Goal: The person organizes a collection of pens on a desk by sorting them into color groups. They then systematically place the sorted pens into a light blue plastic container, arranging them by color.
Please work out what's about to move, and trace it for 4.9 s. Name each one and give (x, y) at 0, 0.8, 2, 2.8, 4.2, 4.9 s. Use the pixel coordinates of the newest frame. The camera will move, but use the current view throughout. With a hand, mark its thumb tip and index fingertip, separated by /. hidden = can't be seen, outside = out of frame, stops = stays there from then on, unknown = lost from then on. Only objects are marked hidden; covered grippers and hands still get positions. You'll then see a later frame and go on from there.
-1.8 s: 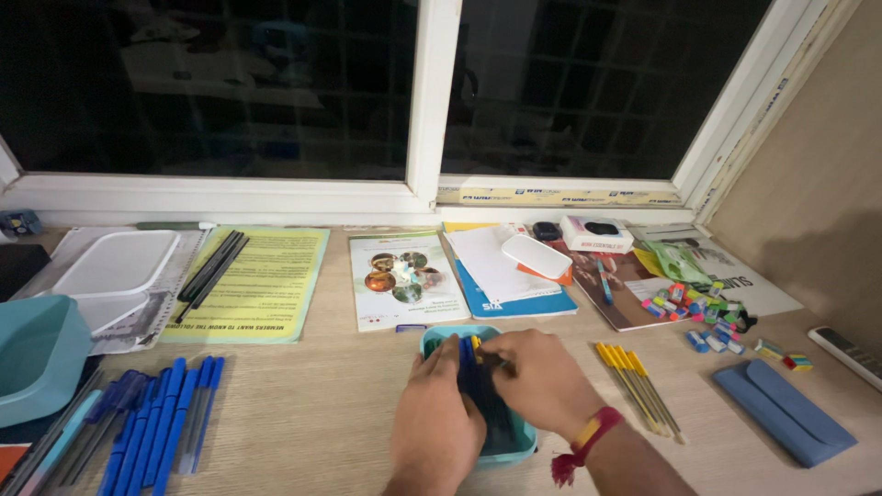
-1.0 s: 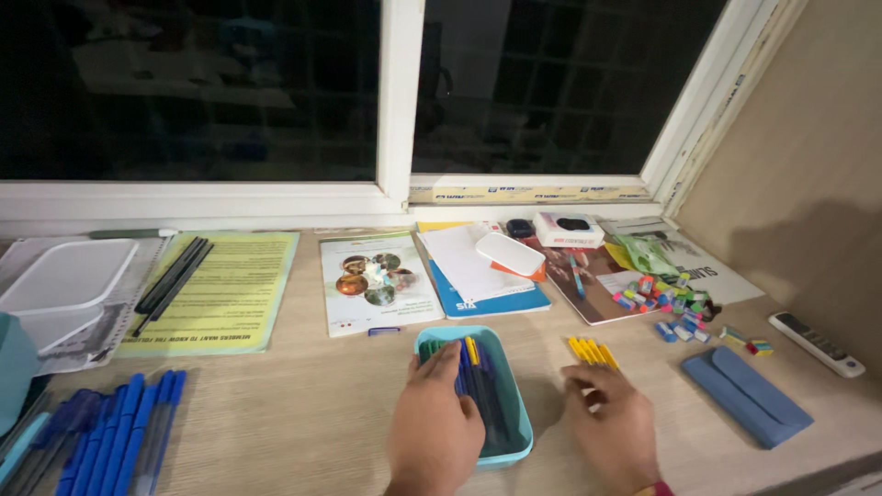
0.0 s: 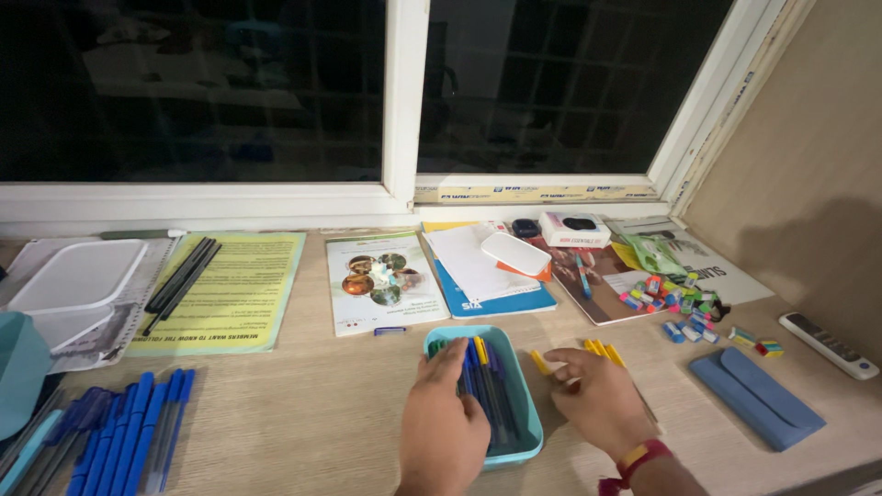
light blue plastic container with pens: (482, 397) (479, 395) (519, 395) stops
yellow-capped pen: (558, 382) (487, 379) (529, 385) stops
yellow-capped pen: (613, 378) (613, 378) (608, 378) (554, 359) (520, 389) (520, 389)
yellow-capped pen: (623, 380) (623, 380) (623, 380) hidden (618, 380) (583, 380)
left hand: (462, 396)/(459, 339) (441, 406)/(442, 342) (468, 406)/(469, 347) (467, 407)/(470, 345) (490, 412)/(479, 343) (485, 401)/(478, 340)
right hand: (560, 392)/(548, 360) (463, 375)/(463, 356) (600, 385)/(603, 359) (560, 357)/(552, 333) (615, 390)/(612, 363) (579, 383)/(570, 371)

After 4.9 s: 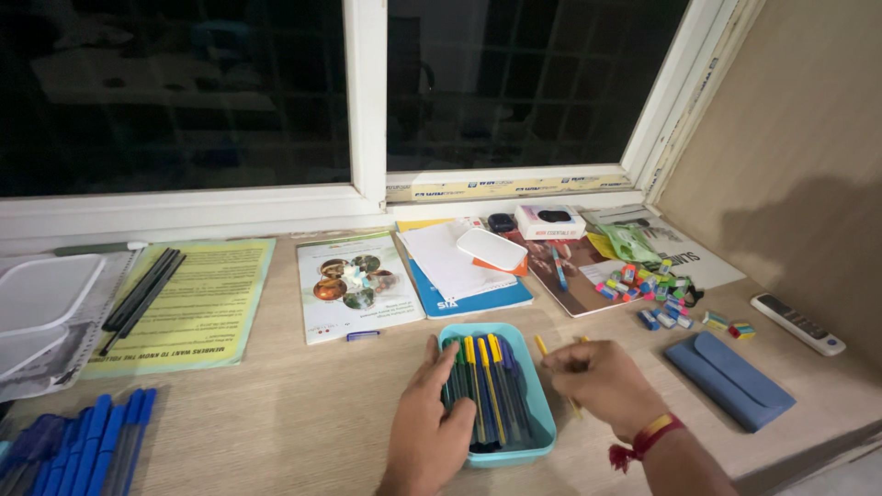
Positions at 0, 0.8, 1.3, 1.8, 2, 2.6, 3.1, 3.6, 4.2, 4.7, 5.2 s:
light blue plastic container with pens: (495, 393) (495, 393) (495, 393) (495, 393) (495, 393) (495, 393) (495, 393) (497, 394) (489, 392) (467, 393) (462, 398)
yellow-capped pen: (558, 375) (500, 378) stops
yellow-capped pen: (608, 378) (608, 378) (608, 378) (613, 371) (597, 367) (577, 361) (522, 368) (518, 375) (492, 394) stops
dark gray pencil: hidden hidden hidden hidden hidden hidden hidden hidden hidden (522, 378) (525, 396)
left hand: (459, 402)/(451, 341) (460, 405)/(452, 346) (469, 409)/(467, 348) (465, 403)/(470, 352) (464, 401)/(470, 354) (465, 402)/(467, 353) (463, 404)/(463, 350) (471, 406)/(470, 353) (450, 406)/(456, 342) (430, 413)/(434, 344) (424, 425)/(433, 348)
right hand: (554, 378)/(546, 366) (496, 386)/(491, 371) (561, 389)/(559, 376) (582, 393)/(592, 358) (578, 385)/(581, 361) (575, 363)/(565, 352) (524, 368)/(518, 347) (503, 386)/(502, 365) (562, 354)/(542, 345) (523, 380)/(525, 362) (527, 384)/(535, 381)

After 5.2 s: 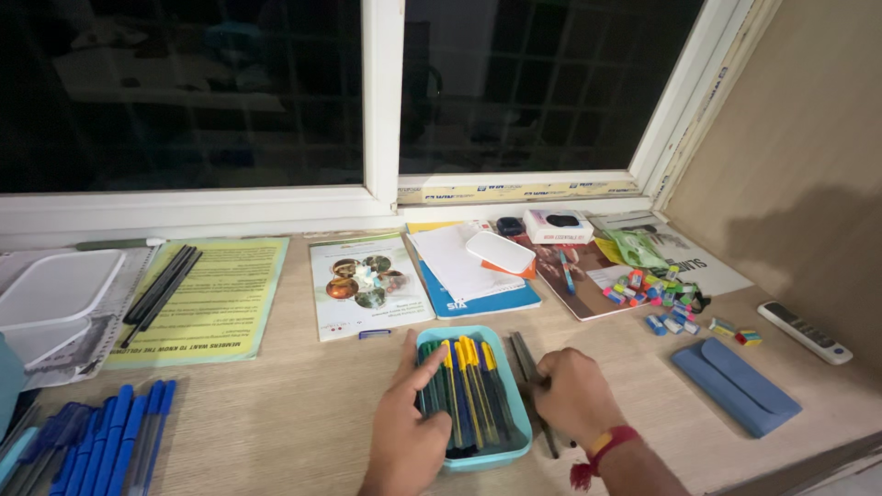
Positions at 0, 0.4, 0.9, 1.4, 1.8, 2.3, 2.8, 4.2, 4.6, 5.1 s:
light blue plastic container with pens: (471, 395) (468, 400) (461, 403) (450, 405) (429, 413) (363, 432) (330, 432) (300, 419) stops
dark gray pencil: (533, 395) (533, 386) (488, 382) (529, 391) (528, 393) (528, 393) (528, 393) (528, 393) (535, 389) (544, 385)
small blue pen cap: (375, 333) (375, 333) (375, 333) (375, 333) (375, 333) (375, 333) (375, 333) (420, 360) (433, 350) (449, 338)
left hand: (435, 420)/(444, 345) (429, 423)/(429, 340) (423, 425)/(416, 345) (408, 430)/(399, 350) (390, 439)/(364, 354) (314, 451)/(300, 370) (275, 441)/(270, 370) (291, 373)/(283, 322) (483, 363)/(475, 327) (499, 368)/(490, 331)
right hand: (535, 384)/(543, 380) (524, 373)/(533, 376) (477, 368)/(490, 370) (519, 380)/(529, 378) (463, 381)/(464, 360) (405, 407)/(397, 372) (396, 361)/(391, 337) (419, 372)/(413, 349) (488, 355)/(487, 332) (536, 377)/(529, 345)

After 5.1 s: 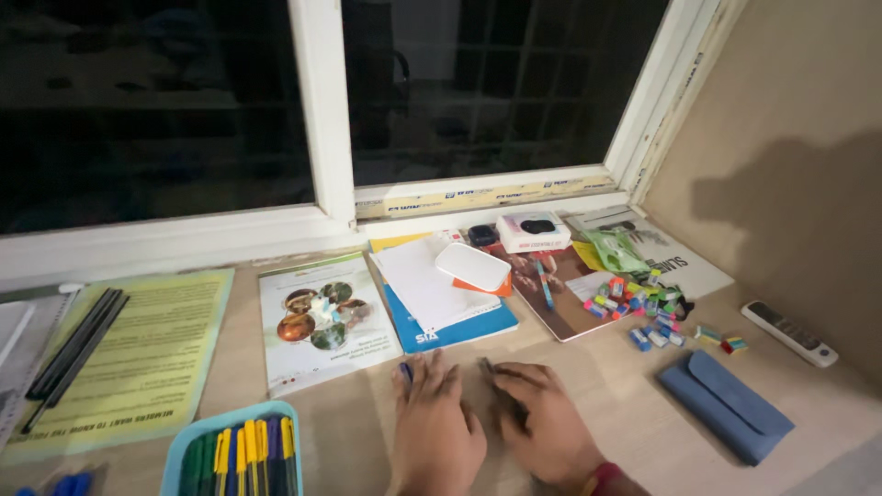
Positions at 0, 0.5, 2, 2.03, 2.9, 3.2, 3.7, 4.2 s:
small blue pen cap: (407, 372) (409, 365) (367, 399) stops
teal-capped pen: (543, 282) (543, 282) (403, 402) (400, 403) outside outside outside outside
left hand: (462, 407)/(451, 363) (463, 404)/(455, 360) (402, 425)/(408, 386) (397, 428)/(403, 389) outside/(222, 481) outside outside outside/(199, 476)
right hand: (504, 414)/(494, 377) (509, 377)/(509, 350) (429, 442)/(435, 442) (424, 445)/(429, 443) outside outside outside outside/(272, 480)

